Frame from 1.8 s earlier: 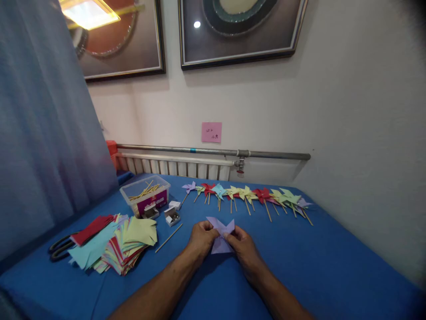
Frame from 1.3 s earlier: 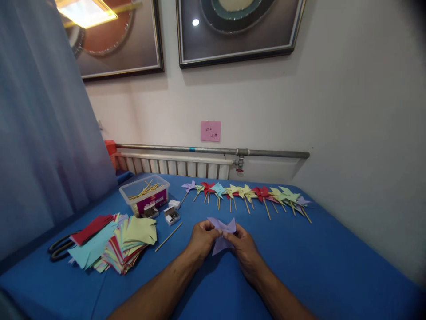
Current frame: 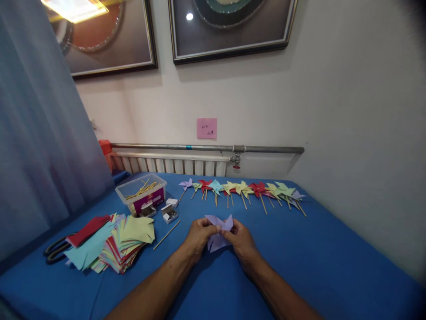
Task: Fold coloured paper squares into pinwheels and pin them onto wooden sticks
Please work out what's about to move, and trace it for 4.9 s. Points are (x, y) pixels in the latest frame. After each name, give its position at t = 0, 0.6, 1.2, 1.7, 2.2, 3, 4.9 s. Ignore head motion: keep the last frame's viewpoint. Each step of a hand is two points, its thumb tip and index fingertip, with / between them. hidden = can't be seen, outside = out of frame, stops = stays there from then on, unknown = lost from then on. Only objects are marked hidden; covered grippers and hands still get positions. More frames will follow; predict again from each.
purple paper pinwheel: (218, 233) (219, 233) (212, 224) (211, 220) (214, 222) (213, 219) (230, 219)
left hand: (221, 227)/(218, 226) (221, 230)/(220, 229) (214, 221)/(210, 221) (213, 220)/(210, 221) (215, 223)/(214, 222) unknown
right hand: (217, 229)/(221, 223) (216, 229)/(219, 224) (220, 229)/(220, 216) (219, 227)/(218, 232) (219, 229)/(221, 236) (217, 227)/(218, 235) (231, 219)/(232, 215)

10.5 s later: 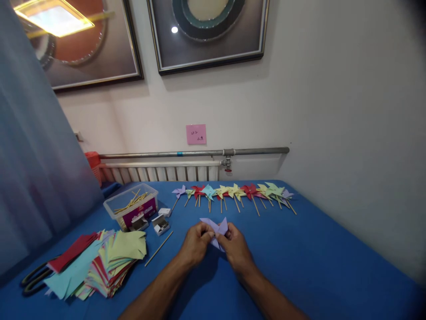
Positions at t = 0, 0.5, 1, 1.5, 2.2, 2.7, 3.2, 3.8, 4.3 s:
wooden stick: (158, 249) (158, 249) (158, 249) (158, 249) (158, 249) (170, 241) (182, 233) hidden hidden
left hand: (213, 233)/(211, 237) (210, 234)/(211, 237) (210, 234)/(211, 237) (211, 234)/(211, 232) (213, 233)/(206, 212) (183, 225)/(185, 227) (182, 236)/(183, 236) (205, 237)/(208, 237) (207, 240)/(212, 241)

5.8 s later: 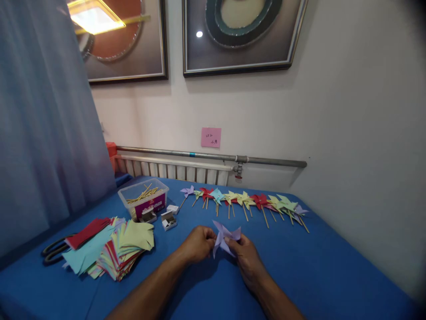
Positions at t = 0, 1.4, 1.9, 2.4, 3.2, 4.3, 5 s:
purple paper pinwheel: (225, 239) (226, 238) (226, 239) (226, 238) (225, 236) (242, 229) (239, 226)
right hand: (222, 236)/(223, 234) (222, 236)/(224, 234) (222, 235)/(223, 233) (224, 235)/(225, 232) (223, 235)/(224, 231) (240, 227)/(244, 228) (240, 224)/(242, 226)

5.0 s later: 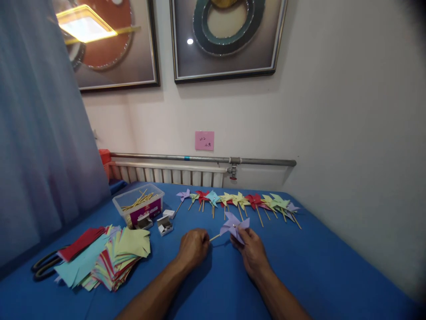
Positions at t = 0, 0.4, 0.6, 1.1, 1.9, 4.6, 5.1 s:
purple paper pinwheel: (234, 227) (231, 223) (228, 220) (219, 212) (212, 210) hidden (189, 193)
wooden stick: (216, 236) (213, 234) (211, 233) (205, 226) (200, 226) hidden (187, 204)
small metal pin: (234, 226) (231, 222) (228, 220) (218, 211) (212, 210) hidden hidden
left hand: (205, 242)/(208, 244) (201, 240)/(206, 242) (201, 238)/(205, 240) (197, 233)/(200, 235) (193, 231)/(196, 234) unknown
right hand: (234, 225)/(237, 227) (237, 223)/(238, 229) (242, 221)/(242, 233) (231, 226)/(232, 242) (232, 231)/(222, 225) unknown

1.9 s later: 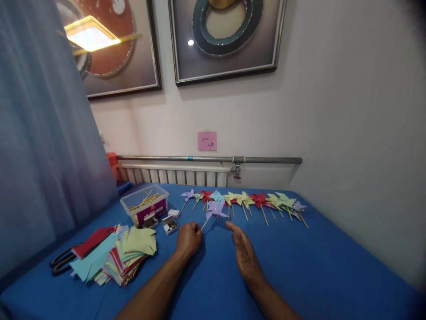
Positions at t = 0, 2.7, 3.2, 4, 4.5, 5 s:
purple paper pinwheel: (216, 210) hidden (193, 193) stops
wooden stick: (204, 225) hidden (191, 203) stops

